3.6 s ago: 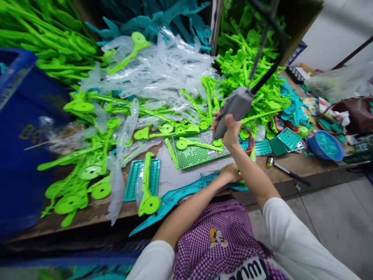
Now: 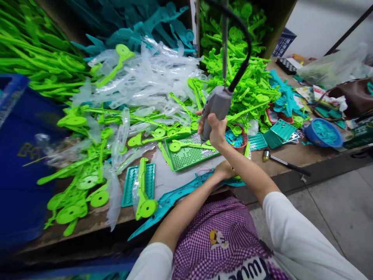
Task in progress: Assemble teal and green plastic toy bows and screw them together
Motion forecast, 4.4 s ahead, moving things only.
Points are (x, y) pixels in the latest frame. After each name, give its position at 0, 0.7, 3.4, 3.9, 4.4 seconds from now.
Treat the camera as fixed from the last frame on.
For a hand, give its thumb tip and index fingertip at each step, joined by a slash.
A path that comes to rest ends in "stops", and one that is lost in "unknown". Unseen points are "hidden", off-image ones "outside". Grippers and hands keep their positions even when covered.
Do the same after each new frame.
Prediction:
gray electric screwdriver: (215, 110) (263, 137) (184, 129) (185, 128) (264, 118)
right hand: (208, 113)/(196, 119) (264, 140)/(250, 149) (171, 129)/(177, 139) (175, 129)/(179, 138) (262, 127)/(237, 129)

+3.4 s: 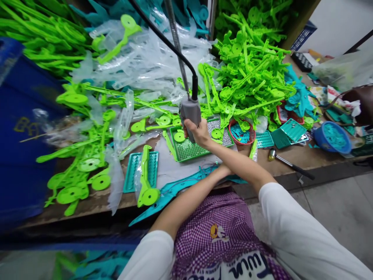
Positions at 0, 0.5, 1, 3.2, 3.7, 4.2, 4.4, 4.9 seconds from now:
gray electric screwdriver: (191, 118) (192, 117) (281, 115) (230, 111) (227, 112) (214, 105) (177, 86) (177, 86)
teal plastic toy bow: hidden hidden (200, 173) (214, 183) (214, 183) (214, 183) (207, 174) (207, 175)
right hand: (180, 117)/(183, 128) (184, 117)/(186, 127) (286, 123)/(252, 124) (229, 140)/(231, 125) (228, 142)/(230, 127) (230, 153)/(229, 136) (226, 170)/(222, 165) (227, 170)/(224, 164)

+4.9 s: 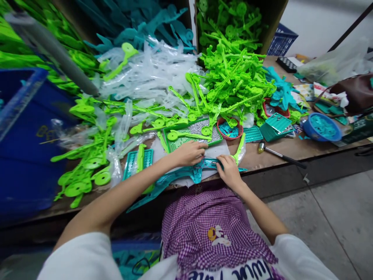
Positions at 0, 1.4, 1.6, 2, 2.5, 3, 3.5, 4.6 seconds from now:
left hand: (202, 158)/(203, 158) (199, 162)/(198, 162) (203, 156)/(202, 156) (206, 157)/(208, 157) (209, 162)/(211, 160) (199, 159)/(199, 159) (184, 168)/(183, 168) (193, 165)/(194, 166)
right hand: (217, 163)/(214, 158) (219, 162)/(214, 159) (221, 161)/(214, 158) (219, 164)/(215, 164) (217, 160)/(214, 161) (218, 164)/(216, 164) (201, 189)/(199, 185) (204, 171)/(201, 169)

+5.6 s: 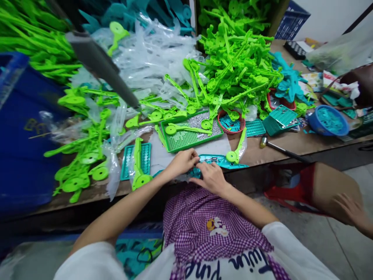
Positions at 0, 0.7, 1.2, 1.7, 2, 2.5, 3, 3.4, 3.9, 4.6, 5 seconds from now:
left hand: (199, 158)/(197, 160) (199, 171)/(203, 172) (204, 161)/(205, 163) (204, 157)/(202, 158) (200, 157)/(200, 158) (200, 171)/(201, 162) (199, 170)/(201, 163) (199, 167)/(200, 161) (199, 167)/(201, 164) stops
right hand: (190, 178)/(195, 168) (197, 158)/(196, 158) (211, 151)/(209, 150) (191, 168)/(193, 166) (196, 165)/(198, 164) (202, 157)/(199, 157) (202, 161)/(203, 161) (203, 159)/(201, 158) stops

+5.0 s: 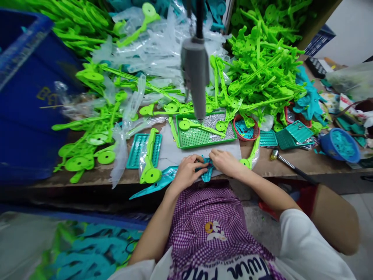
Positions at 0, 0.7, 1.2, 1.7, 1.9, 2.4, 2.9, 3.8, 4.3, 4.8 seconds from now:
left hand: (206, 168)/(209, 165) (206, 167)/(209, 163) (207, 168)/(210, 165) (207, 168)/(210, 165) (207, 168)/(210, 165) (204, 167)/(210, 164) (209, 164)/(206, 162) (207, 164)/(204, 159) stops
right hand: (212, 159)/(210, 160) (212, 161)/(211, 161) (214, 158)/(213, 159) (213, 159)/(212, 158) (212, 158)/(211, 159) (212, 159)/(211, 158) (210, 160)/(211, 159) (210, 166)/(206, 159) (212, 166)/(207, 159) (216, 171)/(210, 164)

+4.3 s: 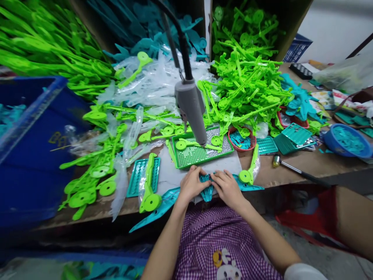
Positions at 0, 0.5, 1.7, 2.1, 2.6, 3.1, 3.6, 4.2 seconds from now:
left hand: (209, 182)/(204, 176) (210, 182)/(205, 177) (210, 181)/(209, 174) (211, 181)/(221, 179) (211, 180)/(223, 179) (210, 182)/(225, 181) (209, 181)/(224, 178) (209, 181)/(224, 177)
right hand: (213, 183)/(208, 177) (218, 188)/(211, 181) (234, 189)/(226, 183) (233, 179)/(231, 179) (230, 173)/(229, 175) (228, 172)/(228, 173) (225, 171)/(227, 173) (225, 173)/(226, 174)

